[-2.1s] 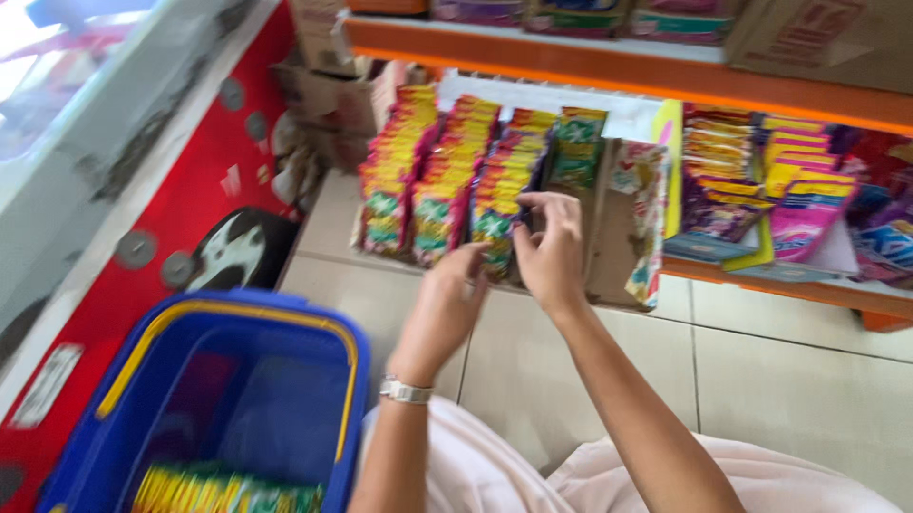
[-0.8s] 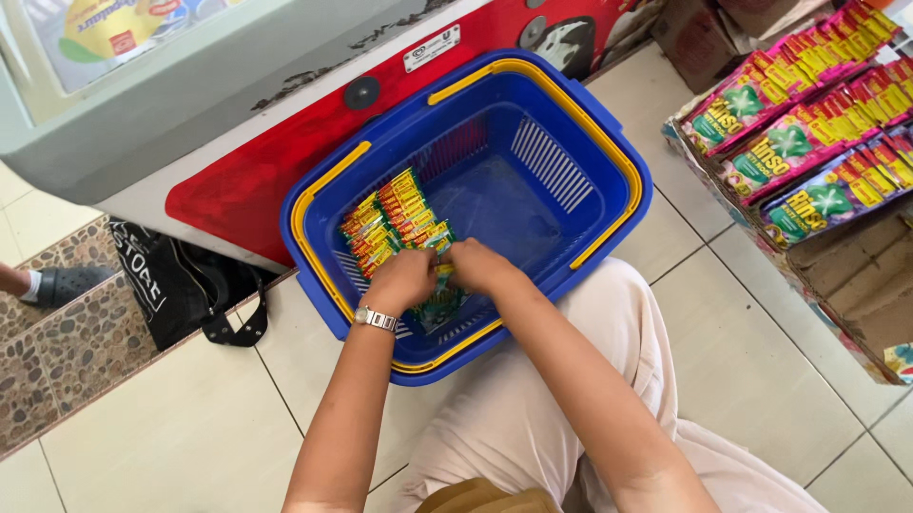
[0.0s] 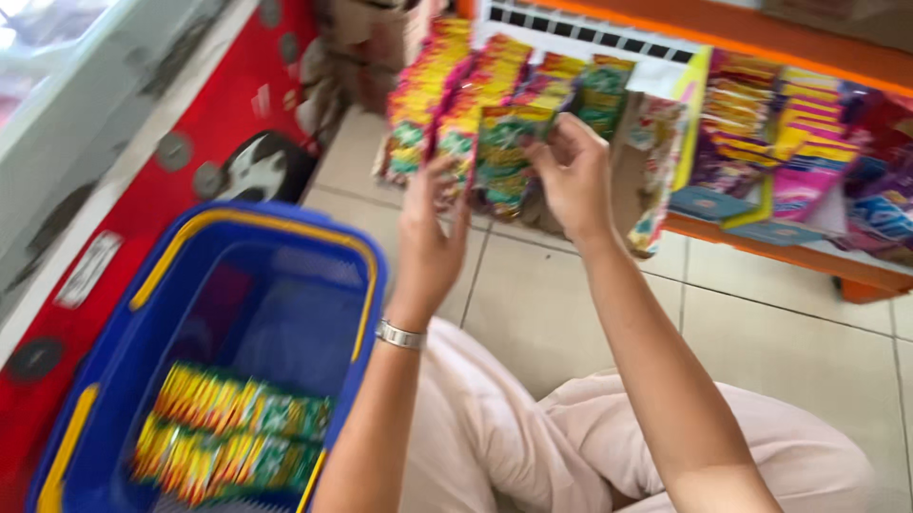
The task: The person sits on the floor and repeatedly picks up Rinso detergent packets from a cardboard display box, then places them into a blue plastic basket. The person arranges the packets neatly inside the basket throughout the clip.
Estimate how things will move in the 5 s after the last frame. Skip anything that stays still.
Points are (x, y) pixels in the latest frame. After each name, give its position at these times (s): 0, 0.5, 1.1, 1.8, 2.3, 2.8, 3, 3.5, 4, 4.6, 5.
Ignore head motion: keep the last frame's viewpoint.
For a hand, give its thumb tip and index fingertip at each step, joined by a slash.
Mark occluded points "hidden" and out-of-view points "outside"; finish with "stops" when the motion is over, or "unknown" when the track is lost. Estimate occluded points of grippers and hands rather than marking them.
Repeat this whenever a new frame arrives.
green Rinso detergent packet: (509, 150) (598, 107) (595, 121) (600, 115) (600, 115) (600, 115) (600, 115) (600, 115) hidden hidden hidden
green Rinso detergent packet: hidden hidden hidden hidden hidden (288, 403) (285, 410) (279, 303) (612, 100) (595, 125) (597, 119)
left hand: (462, 194)/(455, 160) (569, 235)/(579, 207) (566, 227)/(574, 200) (486, 217)/(483, 187) (229, 435)/(229, 434) (245, 449)/(251, 455) (236, 449)/(243, 448) (198, 353)/(181, 325) (534, 254)/(549, 225) (525, 250)/(532, 230) (524, 251)/(531, 230)
right hand: (525, 146)/(529, 139) (630, 85)/(626, 81) (621, 96)/(628, 71) (489, 178)/(476, 162) (237, 395)/(224, 392) (288, 418)/(270, 408) (287, 423)/(271, 414) (277, 310)/(266, 301) (646, 90)/(655, 75) (615, 111)/(618, 98) (621, 105)/(646, 70)

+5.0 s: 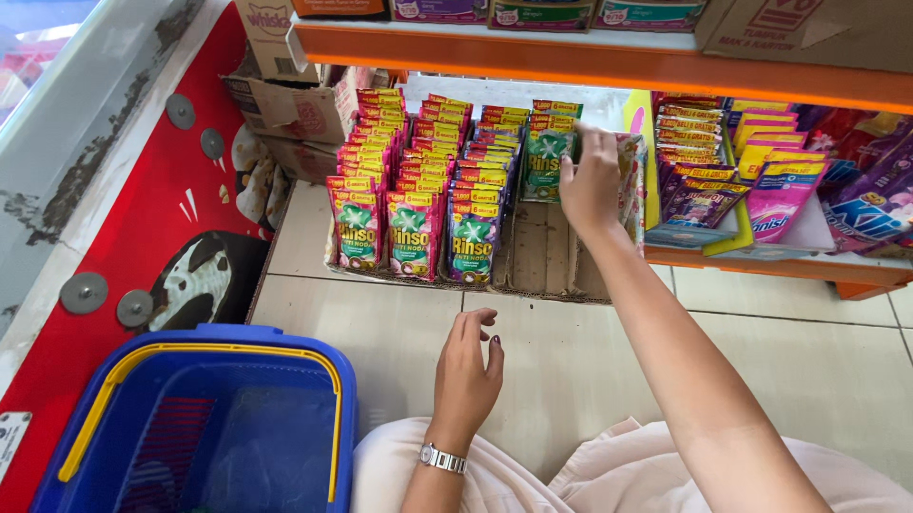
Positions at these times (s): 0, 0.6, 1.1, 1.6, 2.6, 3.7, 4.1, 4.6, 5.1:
green Rinso detergent packet: hidden hidden hidden (278, 510) (437, 204) (547, 162) stops
left hand: (492, 343)/(495, 319) (338, 406)/(314, 380) outside outside (392, 304)/(369, 267) (533, 293)/(535, 256) (484, 296)/(486, 255) outside/(160, 506) outside
right hand: (566, 158)/(584, 121) (357, 313)/(332, 305) outside outside (422, 239)/(428, 220) (543, 192)/(578, 150) (523, 219)/(533, 184) (225, 461)/(198, 467) outside

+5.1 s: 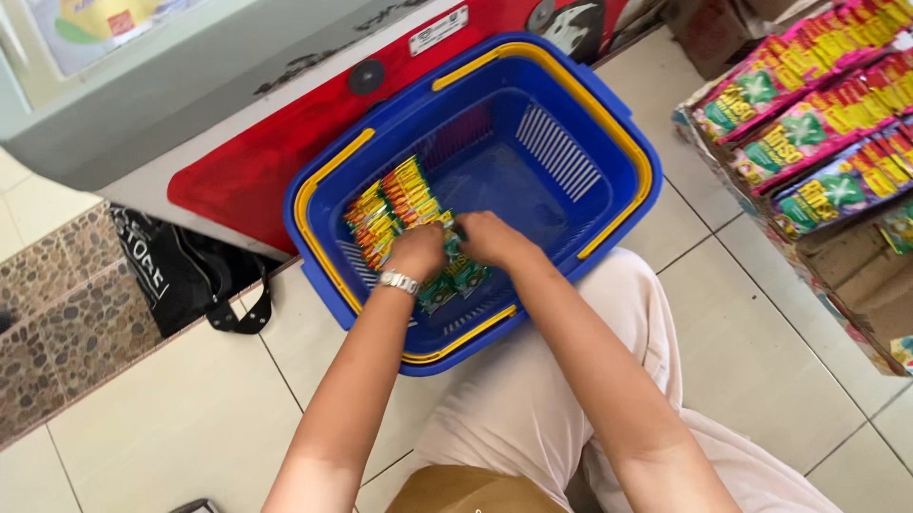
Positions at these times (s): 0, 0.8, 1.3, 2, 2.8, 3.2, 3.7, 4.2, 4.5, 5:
green Rinso detergent packet: (451, 245) (542, 181) outside outside outside outside stops
left hand: (439, 250)/(436, 243) (558, 156)/(582, 170) outside (878, 279)/outside (862, 267)/(904, 256) (853, 254)/(896, 247) (716, 171)/(760, 144) (412, 262)/(412, 255) (412, 256)/(407, 247) (415, 262)/(412, 262)
right hand: (457, 242)/(451, 233) (560, 178)/(559, 159) outside outside (896, 243)/outside (892, 248)/outside (745, 186)/(743, 156) (440, 242)/(431, 232) (447, 264)/(432, 244) (440, 272)/(445, 259)

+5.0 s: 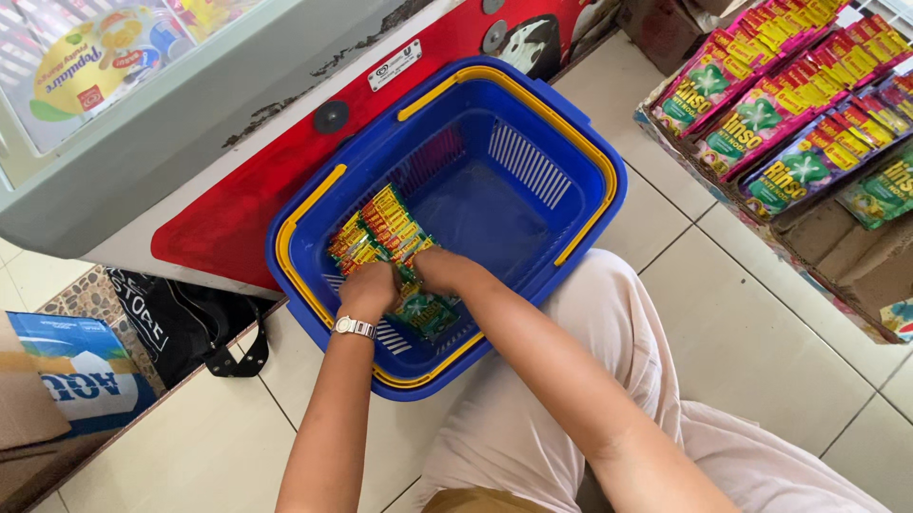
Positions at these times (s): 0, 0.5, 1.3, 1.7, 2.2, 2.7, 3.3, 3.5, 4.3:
green Rinso detergent packet: (408, 278) (430, 245) outside outside outside outside outside outside hidden
left hand: (392, 287)/(390, 287) (412, 217)/(418, 221) outside outside outside outside (461, 205)/(464, 194) (411, 264)/(407, 262) (392, 265)/(395, 272)
right hand: (421, 294)/(425, 280) (449, 225)/(445, 222) outside outside outside outside (530, 203)/(520, 190) (446, 244)/(437, 237) (413, 281)/(402, 266)

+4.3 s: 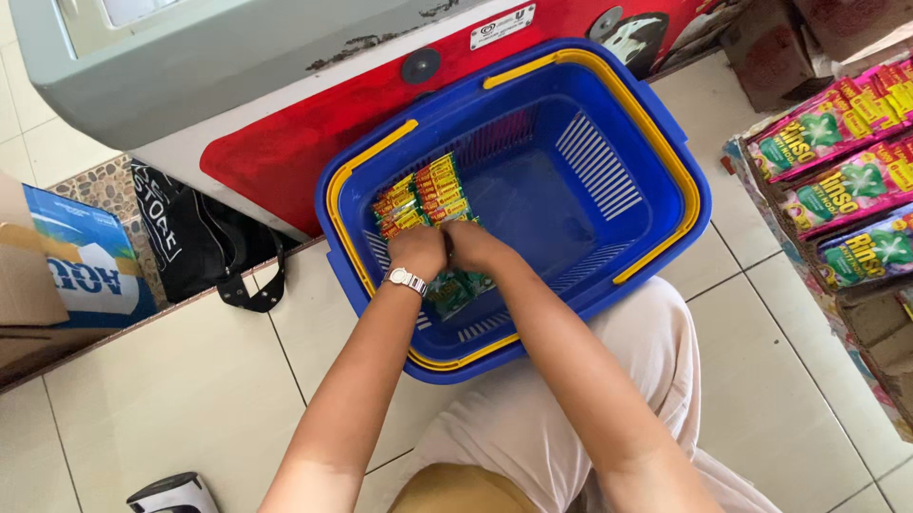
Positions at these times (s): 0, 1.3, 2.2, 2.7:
green Rinso detergent packet: (448, 261) outside outside outside
left hand: (430, 240)/(430, 248) (833, 237)/(884, 218) outside (912, 351)/outside
right hand: (444, 261)/(436, 243) outside outside outside

